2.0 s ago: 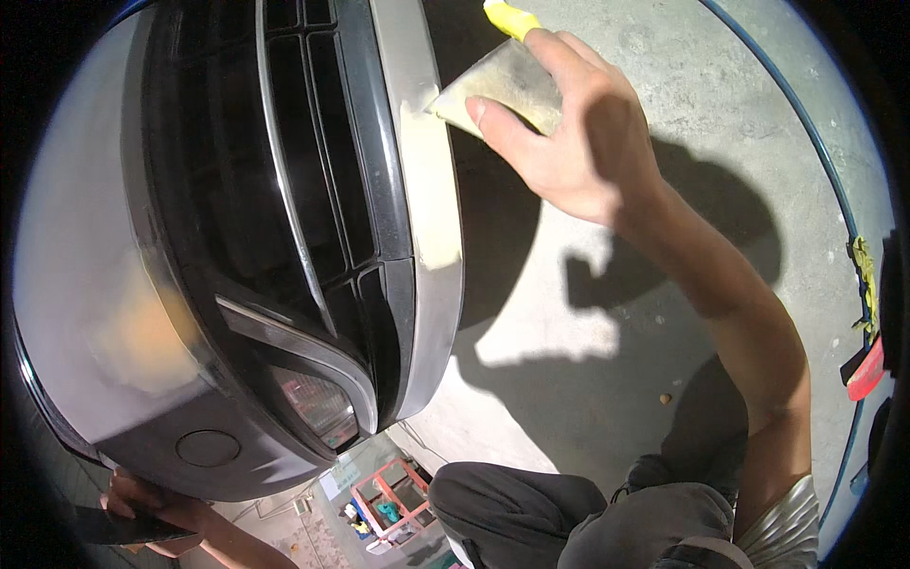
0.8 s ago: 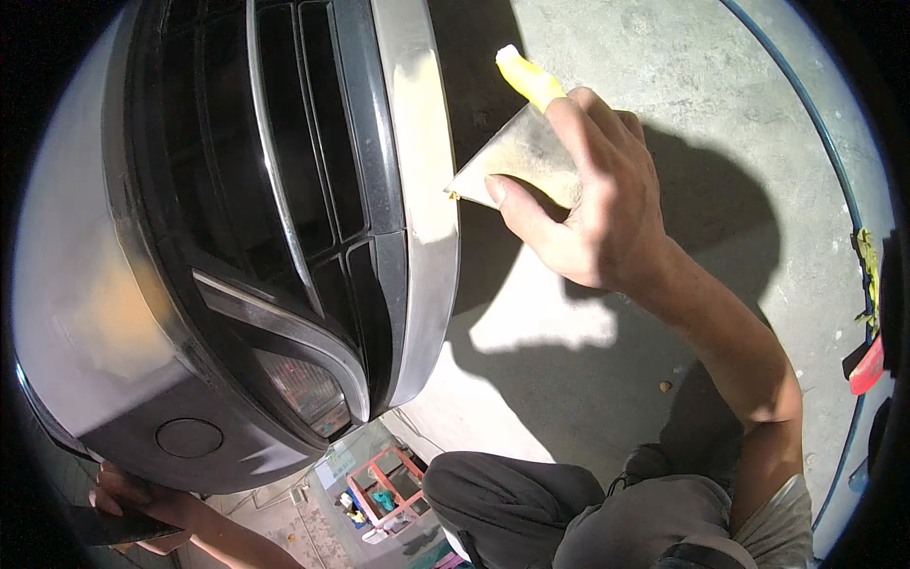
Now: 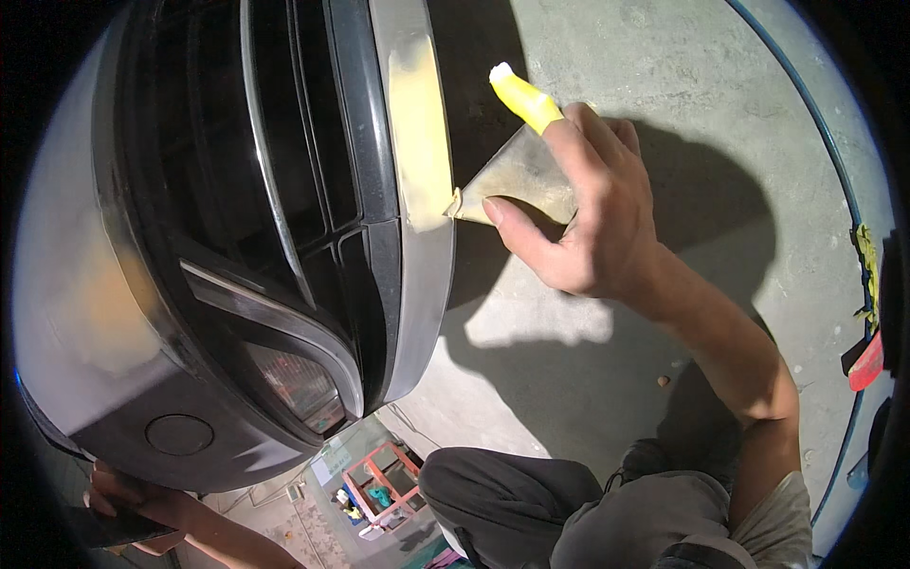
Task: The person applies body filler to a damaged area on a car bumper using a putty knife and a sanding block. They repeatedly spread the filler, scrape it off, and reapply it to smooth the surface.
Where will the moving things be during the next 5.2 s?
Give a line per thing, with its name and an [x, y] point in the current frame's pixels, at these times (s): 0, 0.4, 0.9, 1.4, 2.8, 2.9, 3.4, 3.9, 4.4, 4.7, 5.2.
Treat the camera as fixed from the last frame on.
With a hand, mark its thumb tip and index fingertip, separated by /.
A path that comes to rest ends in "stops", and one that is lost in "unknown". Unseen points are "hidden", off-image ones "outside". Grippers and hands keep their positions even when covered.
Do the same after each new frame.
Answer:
putty-stained filler spreader: [526, 179] [594, 209] [602, 301] [769, 396] hidden hidden hidden hidden hidden hidden [834, 496]
rectangular steel mixing plate: [114, 528] [114, 526] [127, 510] [285, 484] outside outside [844, 450] [821, 443] [810, 410] [818, 425] [821, 431]
left hand: [111, 496]/[99, 477] [109, 490]/[93, 478] [122, 482]/[100, 474] [242, 486]/[235, 464] [682, 557]/[731, 536] [726, 538]/[767, 499] [777, 469]/[829, 390] [768, 465]/[814, 376] [767, 436]/[805, 351] [777, 446]/[817, 367] [783, 457]/[823, 382]
right hand: [503, 209]/[529, 132] [561, 199]/[558, 165] [596, 311]/[599, 281] [808, 404]/[786, 379] unknown

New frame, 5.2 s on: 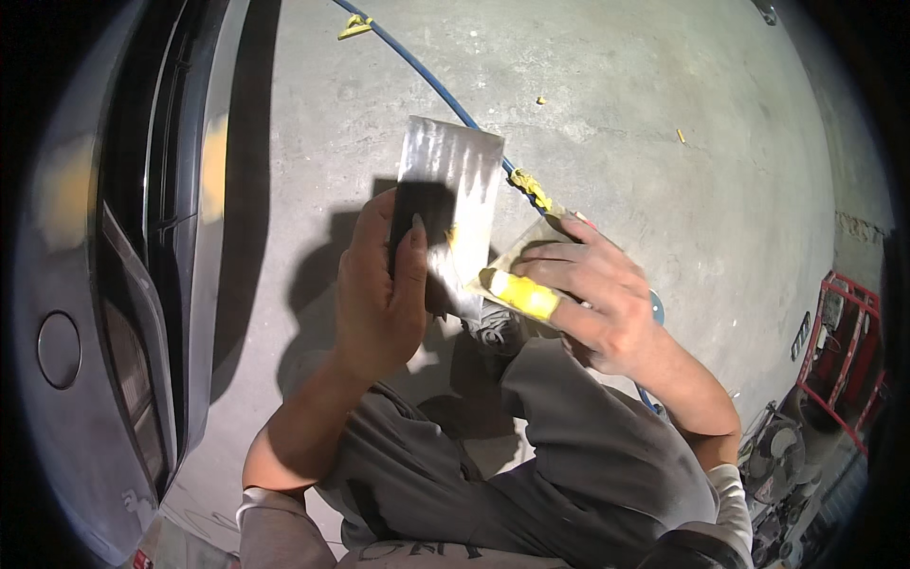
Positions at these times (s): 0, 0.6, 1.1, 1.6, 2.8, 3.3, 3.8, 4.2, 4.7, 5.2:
putty-stained filler spreader: [537, 270] [530, 264] [517, 286] [537, 267] [537, 250] [529, 253] [522, 272] [526, 284] [569, 236] [543, 264]
rectangular steel mixing plate: [445, 216] [465, 231] [451, 223] [438, 218] [456, 229] [450, 230] [450, 231] [401, 200] [448, 222] [438, 216]
left hand: [426, 236]/[427, 197] [434, 268]/[430, 213] [406, 245]/[418, 206] [407, 246]/[401, 209] [410, 239]/[411, 213] [404, 243]/[405, 217] [428, 271]/[420, 218] [380, 226]/[379, 196] [412, 240]/[419, 203] [420, 241]/[415, 203]
right hand: [550, 317]/[528, 286] [540, 313]/[516, 288] [531, 348]/[507, 326] [553, 321]/[525, 290] [545, 325]/[514, 292] [536, 328]/[509, 297] [531, 339]/[506, 309] [531, 360]/[506, 331] [568, 286]/[547, 250] [555, 325]/[531, 296]

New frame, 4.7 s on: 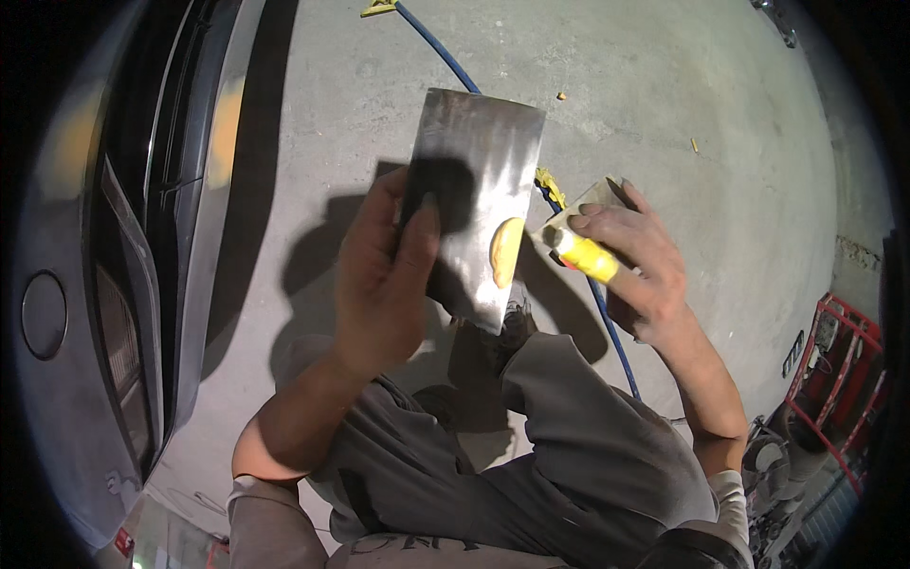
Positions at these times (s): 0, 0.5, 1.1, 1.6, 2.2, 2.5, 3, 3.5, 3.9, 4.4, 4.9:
putty-stained filler spreader: [590, 230] [562, 256] [568, 253] [567, 258] [574, 241] [544, 265] [535, 286] [580, 244] [588, 249] [572, 266] [566, 260]
rectangular steel mixing plate: [472, 203] [463, 197] [461, 198] [455, 195] [481, 200] [482, 203] [492, 208] [491, 206] [483, 201] [474, 199] [463, 191]
left hand: [434, 219]/[442, 182] [443, 220]/[439, 181] [434, 218]/[438, 188] [430, 215]/[434, 185] [437, 224]/[439, 185] [448, 232]/[445, 189] [451, 217]/[467, 192] [448, 226]/[452, 184] [457, 224]/[461, 184] [452, 217]/[452, 181] [445, 211]/[442, 178]
right hand: [585, 280]/[568, 242] [569, 318]/[548, 287] [569, 315]/[539, 279] [570, 319]/[547, 283] [566, 316]/[545, 281] [548, 342]/[526, 312] [534, 358]/[513, 340] [583, 298]/[562, 274] [579, 317]/[566, 279] [577, 327]/[548, 295] [572, 329]/[550, 292]

